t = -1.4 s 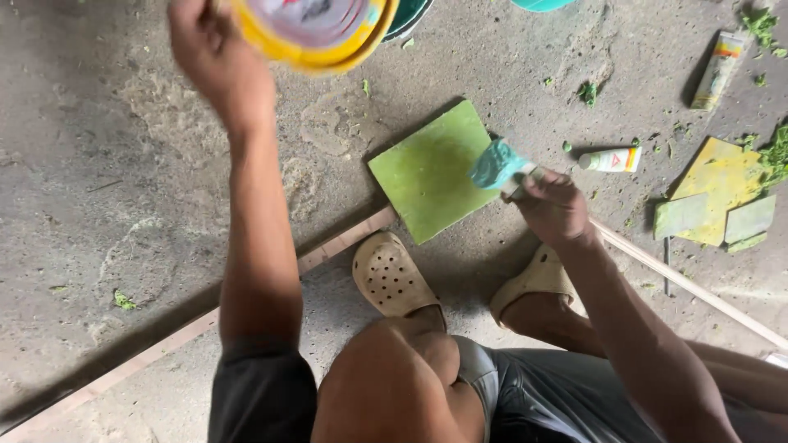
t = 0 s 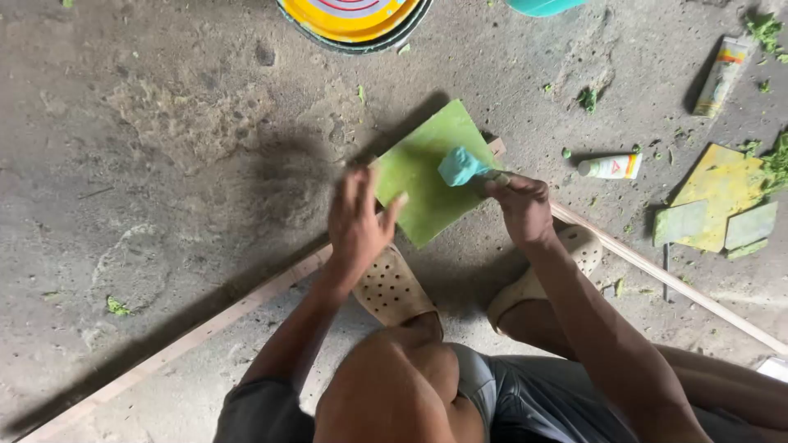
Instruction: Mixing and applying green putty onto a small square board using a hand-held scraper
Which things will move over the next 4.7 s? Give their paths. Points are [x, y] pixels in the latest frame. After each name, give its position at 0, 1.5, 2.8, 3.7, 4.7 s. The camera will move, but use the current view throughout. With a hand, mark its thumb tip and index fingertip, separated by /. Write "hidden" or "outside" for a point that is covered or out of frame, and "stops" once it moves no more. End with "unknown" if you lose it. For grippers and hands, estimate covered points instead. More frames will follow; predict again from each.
green square mixing board: [436, 172] [439, 170] [450, 184] [448, 181] [562, 207]
small scraper coated in turquoise putty: [478, 171] [512, 184] [547, 47] outside outside
white tube with orange and yellow stripe: [616, 166] [616, 166] [616, 166] [616, 166] outside
small green-stained tube cap: [586, 169] [586, 169] [586, 169] [586, 169] [766, 250]
left hand: [415, 205]/[392, 176] [403, 189]/[377, 164] [408, 182]/[393, 157] [225, 52]/[215, 38] [544, 163]/[550, 148]
right hand: [495, 183]/[492, 186] [540, 200]/[544, 206] [540, 99]/[550, 76] [613, 177]/[606, 185] outside

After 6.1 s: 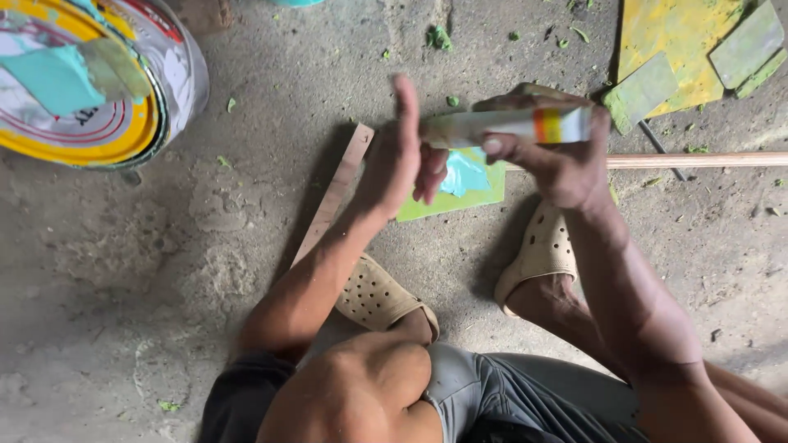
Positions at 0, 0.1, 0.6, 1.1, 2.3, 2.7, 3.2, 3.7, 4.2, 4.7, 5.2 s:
white tube with orange and yellow stripe: [517, 127] [528, 115] [500, 144] [500, 143] [516, 184] [595, 158] [552, 157] [450, 150] [479, 153] [536, 163] [511, 148]
small green-stained tube cap: [432, 130] [451, 130] [343, 121] [365, 136] [388, 135] [429, 130] [473, 150] [391, 144] [399, 153] [445, 166] [467, 156]
left hand: [406, 101]/[446, 151] [405, 122]/[454, 117] [328, 108]/[355, 130] [349, 115]/[371, 144] [376, 115]/[387, 147] [425, 130]/[429, 123] [468, 143]/[482, 135] [390, 142]/[390, 136] [399, 154]/[397, 147] [425, 160]/[454, 146] [443, 165]/[467, 150]
right hand: [488, 143]/[492, 127] [502, 134]/[507, 130] [474, 151]/[477, 142] [475, 142]/[483, 138] [502, 182]/[506, 172] [572, 157]/[572, 150] [519, 160]/[529, 146] [435, 152]/[436, 140] [468, 147]/[468, 138] [513, 180]/[523, 155] [500, 140]/[486, 137]

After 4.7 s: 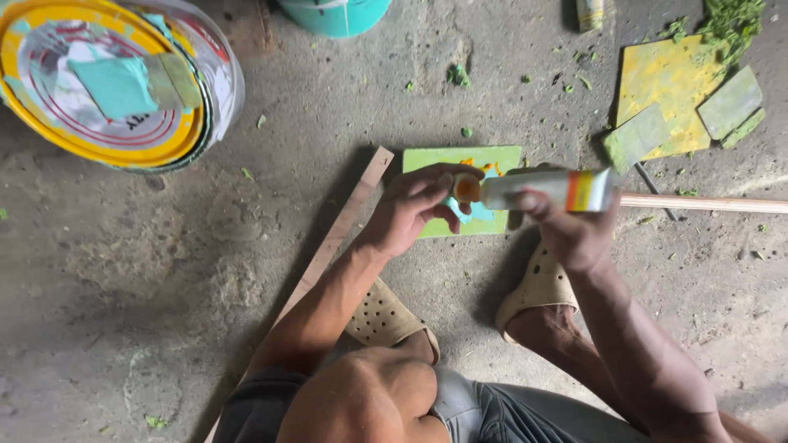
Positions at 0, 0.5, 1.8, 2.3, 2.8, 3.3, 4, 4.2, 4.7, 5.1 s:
green square mixing board: [459, 191] [459, 191] [459, 191] [459, 191] [472, 197] [465, 183] [474, 178] [469, 175] [464, 172] [471, 171]
white tube with orange and yellow stripe: [550, 191] [527, 176] [554, 30] [503, 5] stops
small green-stained tube cap: [465, 188] [485, 181] [488, 45] [473, 39] stops
green-stained rectangular scraper: [637, 138] [637, 138] [637, 138] [648, 129] [620, 218] [555, 202] [553, 187] [535, 192] [539, 173] [549, 199]
left hand: [450, 181]/[474, 170] [464, 187]/[489, 174] [501, 56]/[505, 15] [447, 73]/[416, 12] [451, 191]/[434, 188] [433, 218]/[432, 191] [443, 219]/[451, 182] [439, 215]/[446, 184] [421, 209]/[429, 187] [430, 188]/[430, 185]
right hand: [528, 205]/[537, 183] [517, 168]/[503, 164] [553, 26]/[524, 37] [627, 150]/[648, 119] [628, 222]/[627, 207] [553, 209]/[556, 193] [557, 208]/[544, 207] [536, 215]/[510, 183] [545, 187]/[513, 180] [543, 219]/[518, 182]

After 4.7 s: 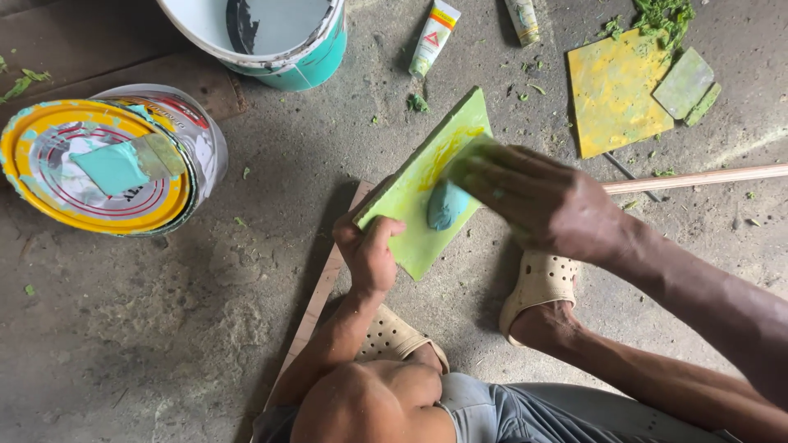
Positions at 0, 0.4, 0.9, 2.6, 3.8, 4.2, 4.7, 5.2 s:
green square mixing board: [427, 187] [430, 186] [420, 191] [459, 190] [420, 180] [439, 178] [450, 164] [436, 146]
green-stained rectangular scraper: [483, 178] [494, 199] [455, 233] [473, 202] [452, 204] [470, 213] [448, 194] [498, 158]
left hand: [393, 227]/[396, 205] [394, 207]/[394, 204] [368, 183]/[361, 189] [394, 146]/[395, 152] [368, 168]/[381, 183] [372, 154]/[380, 158] [377, 141]/[386, 145] [375, 149]/[385, 158]
right hand: [490, 190]/[460, 189] [495, 219]/[464, 190] [472, 234]/[445, 218] [484, 225]/[448, 212] [481, 196]/[439, 199] [485, 242]/[453, 225] [471, 225]/[443, 215] [520, 189]/[485, 171]

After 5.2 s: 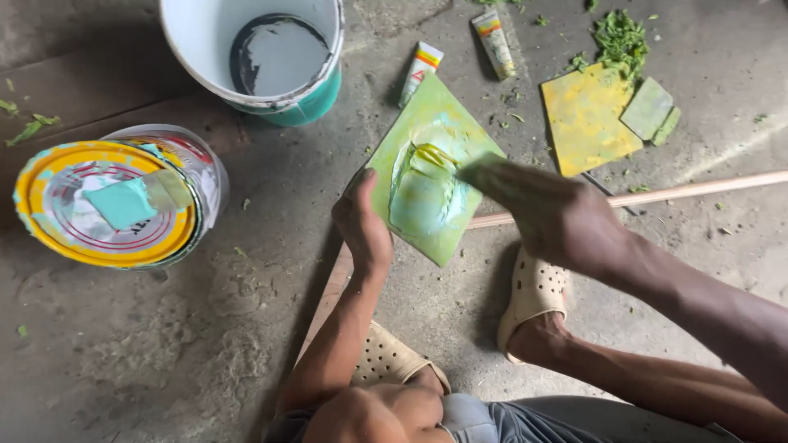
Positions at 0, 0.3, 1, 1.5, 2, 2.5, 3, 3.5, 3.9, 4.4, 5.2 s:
green square mixing board: [432, 170] [428, 165] [422, 197] [454, 198] [452, 190] [440, 187] [432, 181] [439, 174] [426, 173] [437, 185] [449, 177]
green-stained rectangular scraper: [490, 176] [473, 153] [464, 224] [460, 196] [474, 203] [494, 225] [496, 224] [520, 143] [471, 178] [477, 205] [496, 207]
left hand: [376, 174]/[386, 182] [397, 180]/[416, 215] [372, 182]/[386, 232] [378, 178]/[393, 195] [374, 173]/[386, 185] [369, 164]/[381, 177] [356, 160]/[366, 167] [375, 182]/[397, 197] [402, 208]/[404, 201] [379, 188]/[402, 213] [369, 169]/[382, 179]
right hand: [511, 204]/[478, 189] [489, 171]/[449, 150] [471, 246]/[444, 254] [486, 230]/[460, 225] [490, 239]/[470, 235] [506, 253]/[483, 245] [503, 261]/[477, 245] [539, 165]/[497, 141] [482, 192]/[441, 180] [489, 221]/[470, 226] [505, 242]/[474, 228]

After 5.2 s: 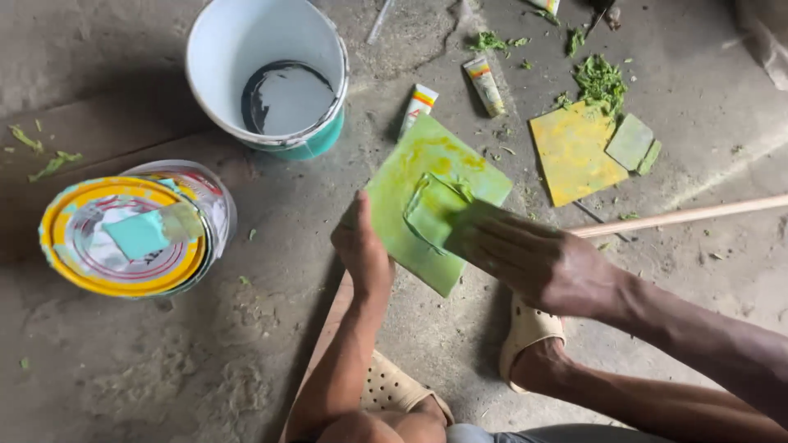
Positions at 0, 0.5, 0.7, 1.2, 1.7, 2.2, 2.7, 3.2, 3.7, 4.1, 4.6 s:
green square mixing board: [435, 204] [445, 199] [432, 204] [433, 199] [446, 192] [431, 194] [439, 205] [426, 212] [442, 206] [426, 210] [431, 210]
green-stained rectangular scraper: [478, 230] [489, 241] [474, 242] [500, 196] [501, 185] [472, 211] [473, 210] [463, 186] [501, 218] [453, 238] [482, 232]
left hand: [360, 199]/[373, 208] [372, 193]/[384, 204] [366, 191]/[379, 198] [383, 229]/[399, 231] [415, 231]/[420, 220] [377, 212]/[396, 225] [364, 201]/[379, 209] [371, 216]/[385, 248] [415, 256]/[414, 230] [386, 230]/[391, 212] [408, 238]/[410, 213]
right hand: [488, 262]/[459, 250] [485, 273]/[462, 262] [485, 264]/[459, 253] [513, 207]/[477, 202] [513, 230]/[484, 190] [472, 249]/[449, 220] [471, 244]/[458, 235] [474, 203]/[446, 204] [503, 227]/[498, 212] [463, 254]/[434, 253] [486, 243]/[480, 241]

